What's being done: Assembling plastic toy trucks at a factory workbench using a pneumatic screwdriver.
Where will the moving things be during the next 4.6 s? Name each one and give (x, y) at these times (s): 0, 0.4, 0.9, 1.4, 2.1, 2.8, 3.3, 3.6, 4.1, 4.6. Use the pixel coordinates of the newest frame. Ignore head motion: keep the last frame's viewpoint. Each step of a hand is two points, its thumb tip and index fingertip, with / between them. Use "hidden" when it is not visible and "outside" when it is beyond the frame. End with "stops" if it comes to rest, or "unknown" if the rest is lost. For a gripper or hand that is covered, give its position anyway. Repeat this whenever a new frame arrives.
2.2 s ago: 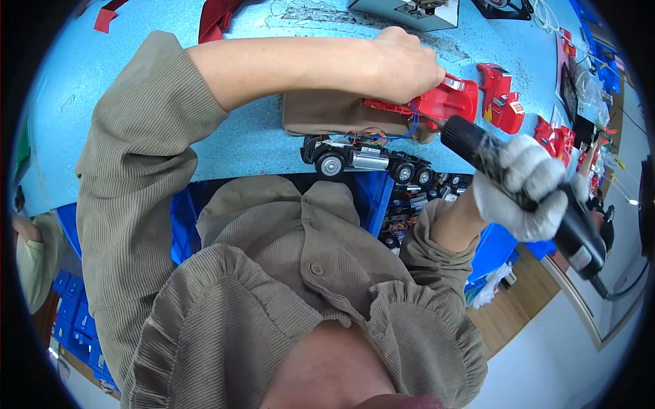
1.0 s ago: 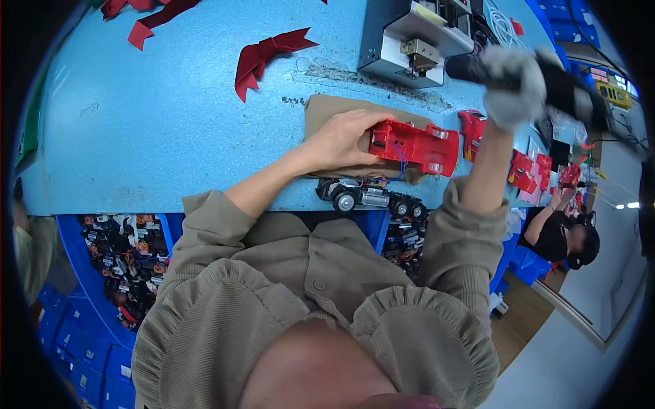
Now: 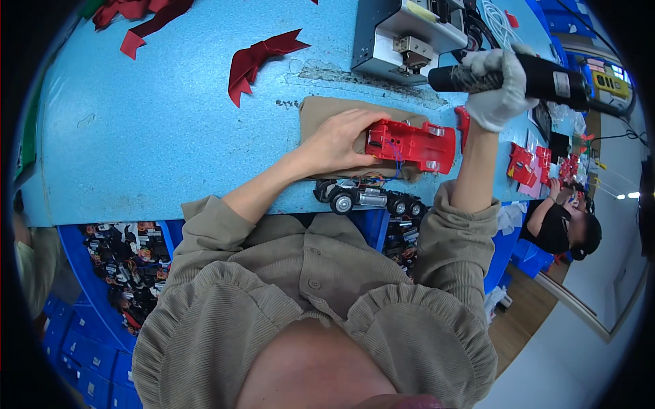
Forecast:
black powered screwdriver: (507, 79) (496, 166) (496, 167) (486, 175) (433, 178) (442, 167) stops
red toy truck cab shell: (409, 144) (404, 144) (406, 148) (401, 140) (413, 157) (160, 163) (43, 171) stops
black wheeled truck chassis: (369, 197) (369, 197) (369, 197) (369, 197) (369, 197) (230, 200) (84, 183) stops
red toy truck cab shell: (463, 125) (463, 125) (463, 125) (463, 125) (463, 125) (463, 125) (463, 125) (463, 125) (475, 136) (452, 180)
left hand: (374, 159)/(388, 119) (373, 157)/(386, 118) (375, 158)/(389, 119) (375, 154)/(388, 116) (373, 157)/(386, 120) (194, 193)/(197, 174) outside (441, 373)/(472, 337) (421, 340)/(452, 261) (418, 241)/(418, 154)
right hand: (517, 63)/(521, 48) (521, 170)/(534, 148) (506, 158)/(518, 137) (463, 148)/(480, 138) (442, 170)/(458, 160) (250, 222)/(238, 220) (300, 203)/(296, 198) (344, 215)/(344, 212) (476, 138)/(494, 136) (448, 210)/(445, 167)

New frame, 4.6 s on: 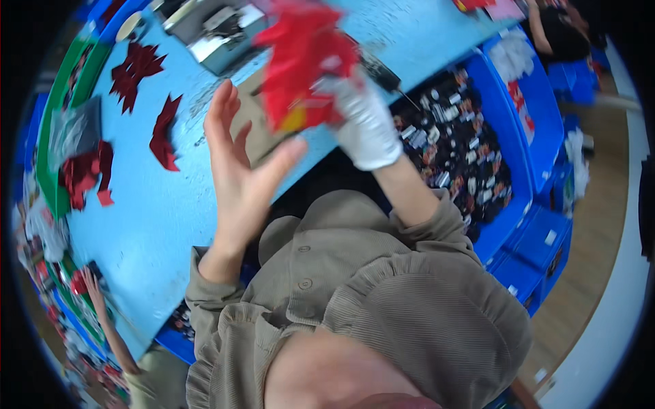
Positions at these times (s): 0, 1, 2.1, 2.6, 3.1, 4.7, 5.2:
black powered screwdriver: (370, 64) (370, 64) (370, 64) (370, 64) (420, 7) (334, 23) (302, 48)
red toy truck cab shell: (305, 66) (291, 73) (291, 73) (291, 73) (304, 70) (306, 65) (279, 79)
black wheeled truck chassis: hidden (451, 117) (324, 139) (310, 141) stops
left hand: (305, 148)/(242, 90) (365, 155)/(367, 105) (250, 84)/(248, 67) (257, 82)/(262, 70) (277, 85)/(278, 85) (287, 79)/(286, 75) (276, 107)/(267, 66)
right hand: (337, 91)/(320, 61) (436, 121)/(452, 110) (323, 174)/(322, 148) (357, 125)/(361, 99) (397, 4)/outside (319, 6)/outside (273, 44)/(274, 29)

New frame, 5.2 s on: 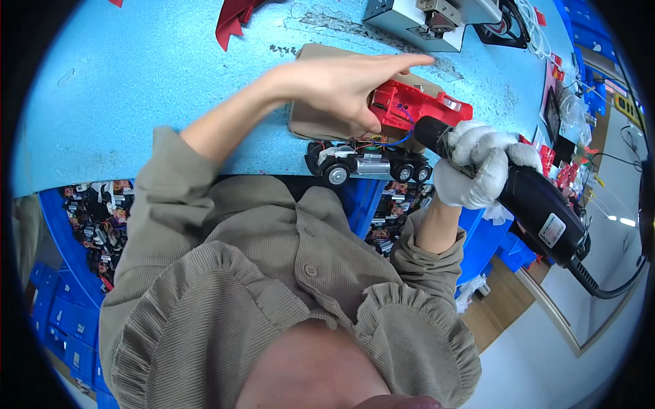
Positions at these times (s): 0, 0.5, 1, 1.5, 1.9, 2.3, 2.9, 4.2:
black powered screwdriver: (501, 184) (496, 177) (568, 117) (553, 148) (519, 140) (516, 134) (546, 159) (451, 150)
red toy truck cab shell: (418, 108) (413, 109) (423, 117) (424, 115) (421, 116) (412, 110) (448, 129) hidden
black wheeled truck chassis: (368, 165) (368, 165) (368, 165) (368, 165) (368, 165) (368, 165) (368, 165) (98, 55)
left hand: (389, 121)/(424, 89) (383, 121)/(408, 85) (380, 124)/(405, 87) (380, 121)/(405, 84) (379, 120)/(403, 84) (380, 122)/(400, 83) (378, 120)/(400, 81) (72, 61)/(96, 24)
right hand: (498, 153)/(512, 151) (471, 138)/(508, 140) (583, 111)/(568, 106) (577, 146)/(575, 125) (532, 132)/(552, 113) (488, 98)/(519, 95) (531, 155)/(540, 153) (390, 211)/(401, 210)

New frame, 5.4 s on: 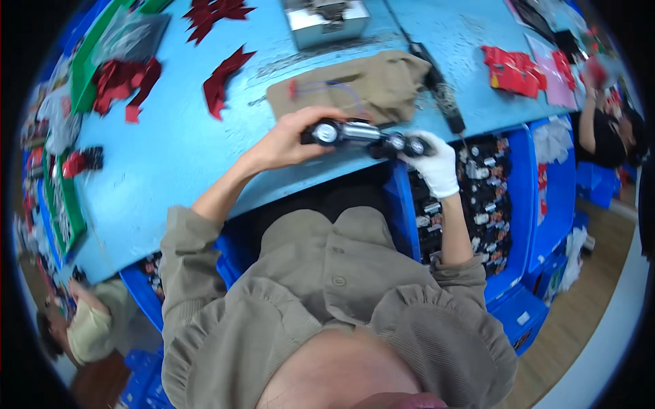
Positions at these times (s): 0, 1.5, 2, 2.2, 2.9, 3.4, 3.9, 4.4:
black powered screwdriver: (438, 90) (438, 90) (438, 90) (438, 90) (481, 78) (509, 71) outside outside
red toy truck cab shell: hidden (456, 64) (496, 25) (406, 59) (410, 77) (387, 78) (382, 83) (377, 80)
left hand: (331, 143)/(338, 101) (322, 72)/(317, 71) (303, 72)/(306, 63) (320, 82)/(321, 72) (382, 85)/(379, 78) (367, 80)/(364, 76) (356, 83)/(360, 80) (357, 77)/(358, 75)
right hand: (407, 156)/(415, 127) (440, 56)/(450, 43) (461, 37)/(486, 15) (422, 71)/(443, 24) (434, 77)/(448, 54) (498, 58)/(495, 47) outside outside

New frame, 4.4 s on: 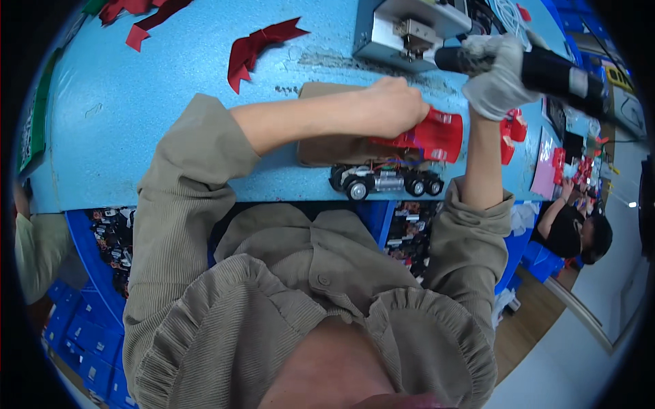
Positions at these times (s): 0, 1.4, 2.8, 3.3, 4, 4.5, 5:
black powered screwdriver: (522, 70) (508, 204) (488, 188) (548, 66) (510, 152) (508, 154) (501, 147)
red toy truck cab shell: (422, 135) (418, 135) (408, 130) (410, 136) (406, 130) (404, 128) (408, 123)
left hand: (406, 122)/(407, 118) (403, 127)/(402, 121) (390, 143)/(414, 124) (392, 153)/(407, 110) (390, 148)/(404, 109) stops
right hand: (508, 41)/(497, 40) (521, 202)/(549, 176) (467, 156)/(492, 143) (537, 50)/(522, 40) (516, 140)/(537, 122) (511, 137)/(529, 125) (459, 108)/(487, 109)

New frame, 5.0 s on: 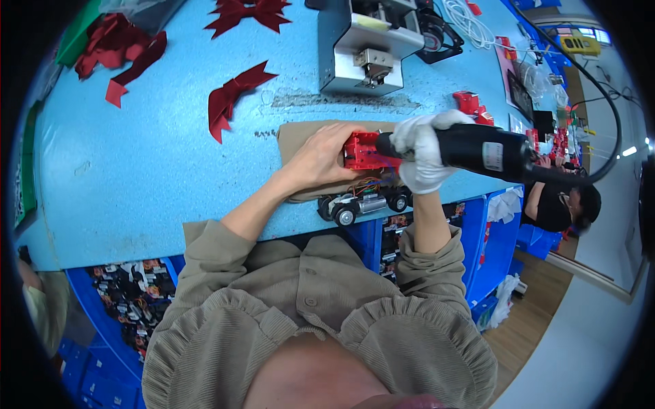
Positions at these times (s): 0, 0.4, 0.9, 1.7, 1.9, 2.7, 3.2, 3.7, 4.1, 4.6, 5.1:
black powered screwdriver: (461, 148) (544, 199) (422, 167) (424, 176) stops
black wheeled truck chassis: (368, 203) (368, 203) (368, 203) (139, 183) (83, 171) (60, 192) stops
red toy truck cab shell: (372, 151) (396, 160) (429, 187) (91, 181) (56, 190) (43, 207) stops
red toy truck cab shell: (473, 112) (473, 112) (473, 112) (473, 112) (473, 112) (394, 130) (396, 152) stops
black wheeled truck chassis: hidden hidden hidden hidden hidden hidden (435, 218) (485, 256) (493, 256) (372, 207) (368, 213)
left hand: (360, 172)/(367, 132) (363, 169)/(367, 131) (362, 177)/(365, 135) (110, 176)/(110, 159) (95, 174)/(96, 145) (376, 151)/(413, 117) (354, 170)/(388, 127) (381, 205)/(406, 189) (434, 240)/(444, 227) (392, 139)/(394, 132) (374, 151)/(379, 142)
right hand: (417, 124)/(441, 118) (511, 165)/(527, 157) (420, 177)/(436, 169) (304, 226)/(300, 221) (449, 140)/(468, 134) (446, 251)/(452, 251) (419, 224)/(430, 222) (464, 261)/(477, 257) (464, 264)/(486, 252) (354, 227)/(351, 222) (425, 172)/(442, 163)

